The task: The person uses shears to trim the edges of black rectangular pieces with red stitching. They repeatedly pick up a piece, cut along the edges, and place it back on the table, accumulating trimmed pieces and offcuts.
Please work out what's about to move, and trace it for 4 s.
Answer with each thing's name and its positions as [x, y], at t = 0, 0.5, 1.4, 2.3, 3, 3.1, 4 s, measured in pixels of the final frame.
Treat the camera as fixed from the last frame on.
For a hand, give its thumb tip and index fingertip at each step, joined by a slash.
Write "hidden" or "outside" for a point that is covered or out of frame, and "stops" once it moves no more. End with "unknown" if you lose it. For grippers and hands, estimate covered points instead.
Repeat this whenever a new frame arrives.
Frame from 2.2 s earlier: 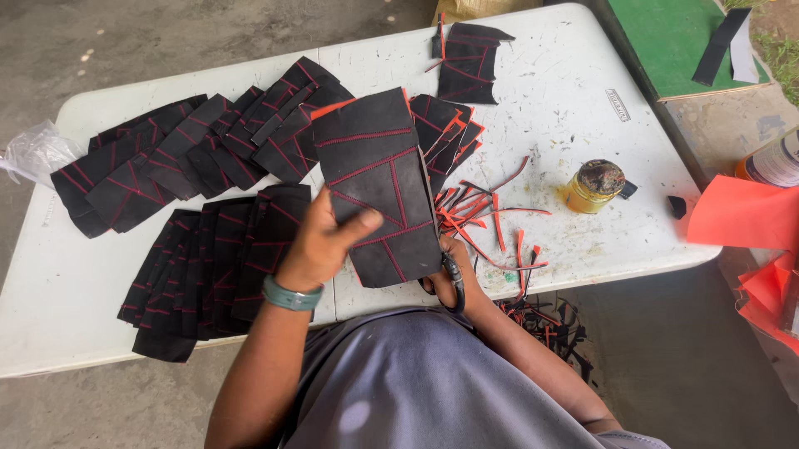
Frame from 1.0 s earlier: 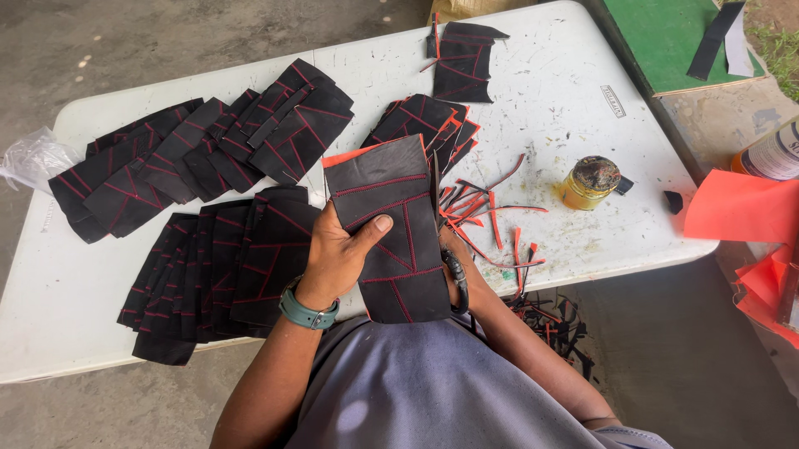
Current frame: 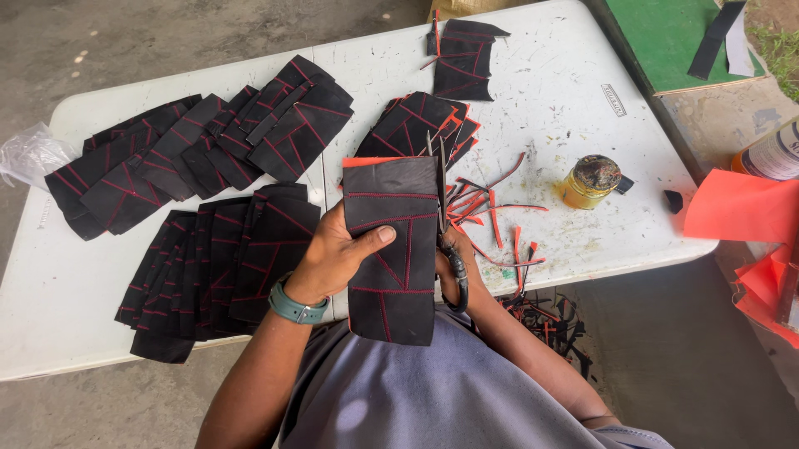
large black-handled shears: [447, 237] [462, 202] [418, 225] [419, 227] [429, 222] stops
black piece with red stitching: [392, 247] [362, 284] [316, 167] [330, 168] [333, 188] [331, 188] [339, 185]
left hand: [389, 233]/[391, 200] [378, 271]/[404, 219] [378, 175]/[369, 150] [380, 176]/[370, 147] [395, 201]/[388, 177] stops
right hand: [422, 243]/[417, 241] [435, 241]/[420, 222] [396, 249]/[397, 241] [399, 246]/[403, 258] [407, 240]/[408, 249] [407, 241]/[405, 241] [406, 243]/[401, 232]

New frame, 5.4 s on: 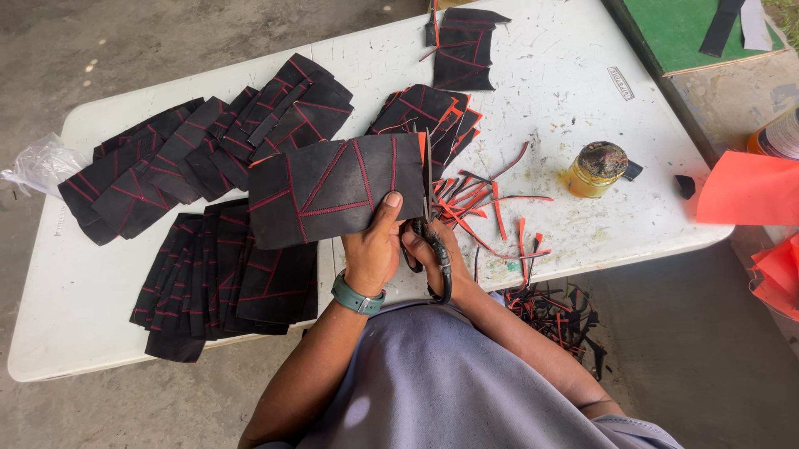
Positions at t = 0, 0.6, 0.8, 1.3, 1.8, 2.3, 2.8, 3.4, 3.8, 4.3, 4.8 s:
large black-handled shears: [427, 222] [431, 221] [420, 228] [414, 237] [416, 233] [417, 234] [420, 235] stops
black piece with red stitching: [337, 188] [336, 173] [311, 132] [302, 124] [300, 122] [306, 124] [305, 124] [308, 127] [330, 152] stops
left hand: [392, 198]/[382, 179] [379, 190]/[366, 163] [358, 173]/[353, 152] [333, 177]/[323, 128] [338, 178]/[330, 140] [346, 182]/[341, 149] [347, 184]/[343, 159] [331, 158]/[322, 123] [347, 182]/[346, 152] stops
right hand: [405, 233]/[410, 249] [409, 236]/[416, 256] [404, 259]/[408, 265] [396, 269]/[397, 256] [397, 262]/[399, 249] [398, 261]/[400, 249] [404, 259]/[412, 266] [403, 260]/[413, 273] [405, 262]/[410, 264] [400, 260]/[406, 260] [400, 256]/[413, 272]

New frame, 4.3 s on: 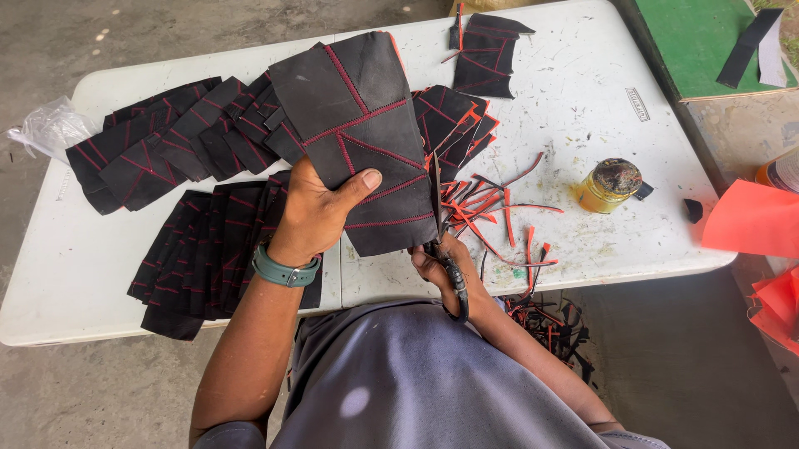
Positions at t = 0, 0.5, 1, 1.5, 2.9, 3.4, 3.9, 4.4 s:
large black-handled shears: [441, 237] [438, 238] [447, 241] [449, 240] [457, 247] [455, 246] [454, 230] [459, 231]
black piece with red stitching: [360, 145] [356, 143] [383, 174] [391, 173] [407, 207] [406, 212] [407, 225] [412, 232]
left hand: [375, 176]/[378, 151] [371, 173]/[374, 147] [391, 198]/[393, 166] [398, 197]/[400, 165] [408, 190]/[409, 169] [407, 195]/[411, 174] [409, 204]/[412, 178] [414, 212]/[419, 185]
right hand: [414, 255]/[419, 257] [414, 251]/[424, 269] [419, 256]/[419, 242] [423, 251]/[429, 261] [434, 248]/[426, 217] [435, 246]/[431, 245] [432, 243]/[423, 233] [433, 238]/[425, 215]

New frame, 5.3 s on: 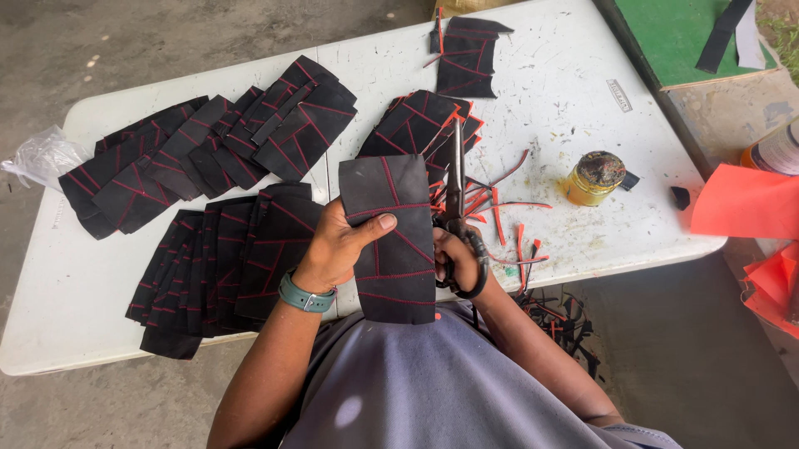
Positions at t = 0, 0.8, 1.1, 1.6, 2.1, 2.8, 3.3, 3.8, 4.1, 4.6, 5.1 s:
large black-handled shears: [456, 215] [427, 233] [456, 205] [476, 223] [471, 226] [501, 240] [498, 246] [505, 249] [558, 222] [529, 231] [527, 220]
black piece with red stitching: [391, 237] [367, 237] [354, 217] [381, 232] [366, 238] [288, 193] [312, 191] [313, 193] [301, 236] [247, 284] [247, 284]
left hand: [392, 220]/[393, 196] [370, 209]/[370, 184] [359, 201]/[353, 181] [327, 215]/[280, 178] [413, 261]/[406, 250] [356, 213]/[362, 205] [373, 224]/[378, 219] [374, 224]/[380, 221] [318, 217]/[301, 201] [378, 243]/[378, 229] [399, 167]/[360, 133]
right hand: [437, 229]/[435, 249] [417, 264]/[405, 237] [448, 227]/[419, 223] [442, 260]/[443, 247] [446, 249]/[447, 257] [501, 253]/[518, 238] [505, 260]/[535, 247] [505, 259]/[535, 254] [541, 231]/[564, 247] [508, 246]/[519, 255] [500, 234]/[503, 257]

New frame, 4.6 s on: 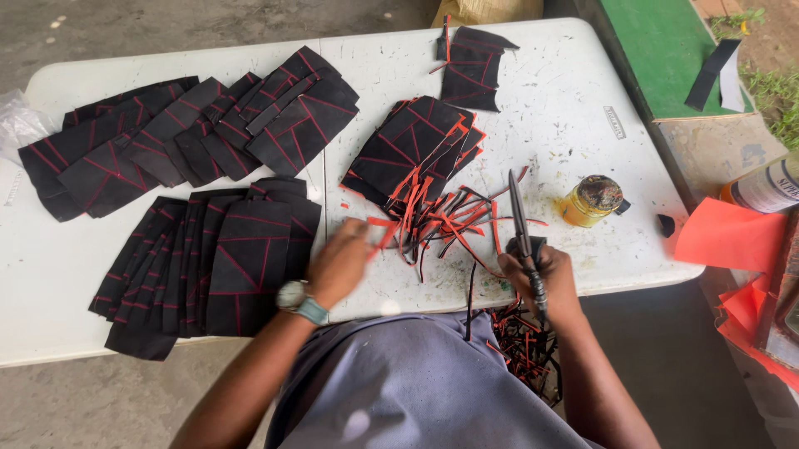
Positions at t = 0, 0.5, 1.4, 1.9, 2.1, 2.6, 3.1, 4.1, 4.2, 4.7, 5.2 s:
large black-handled shears: [524, 247] [524, 236] [519, 236] [520, 213] [502, 201] [430, 235] [427, 229] [423, 224] [423, 225] [424, 228] [437, 221]
black piece with red stitching: [399, 150] [414, 141] [419, 155] [531, 199] [573, 267] [370, 157] [356, 158] [364, 181] [352, 174] [369, 169] [378, 164]
left hand: [371, 245]/[371, 231] [399, 171]/[362, 132] [388, 179]/[355, 155] [440, 248]/[444, 207] [418, 245]/[441, 215] [402, 176]/[391, 146] [399, 172]/[391, 146] [404, 192]/[394, 172] [397, 188]/[385, 167] [400, 184]/[388, 161] [381, 191]/[373, 163]
right hand: [503, 260]/[512, 269] [497, 247]/[497, 270] [495, 245]/[498, 263] [469, 237]/[468, 213] [459, 251]/[456, 239] [407, 260]/[409, 251] [404, 247]/[411, 243] [403, 247]/[408, 247] [406, 253]/[406, 246] [407, 255]/[404, 244] [420, 243]/[421, 260]

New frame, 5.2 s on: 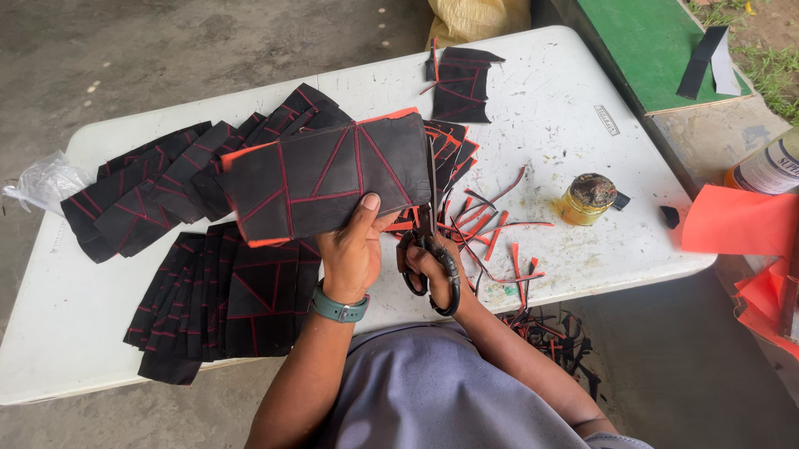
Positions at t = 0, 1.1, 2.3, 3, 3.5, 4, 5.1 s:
large black-handled shears: [429, 227] [443, 239] [431, 251] [432, 252] [428, 256] [433, 253] [443, 263]
black piece with red stitching: [327, 177] [342, 206] [324, 135] [326, 135] [336, 149] [340, 154] [362, 182]
left hand: [369, 202]/[360, 177] [382, 224]/[372, 199] [346, 181]/[337, 137] [348, 181]/[343, 152] [352, 188]/[348, 155] [356, 194]/[351, 170] [371, 213]/[372, 182]
right hand: [414, 250]/[418, 266] [418, 242]/[413, 248] [412, 276]/[416, 268] [421, 273]/[430, 288] [413, 284]/[415, 278] [417, 276]/[422, 280] [418, 269]/[426, 284]

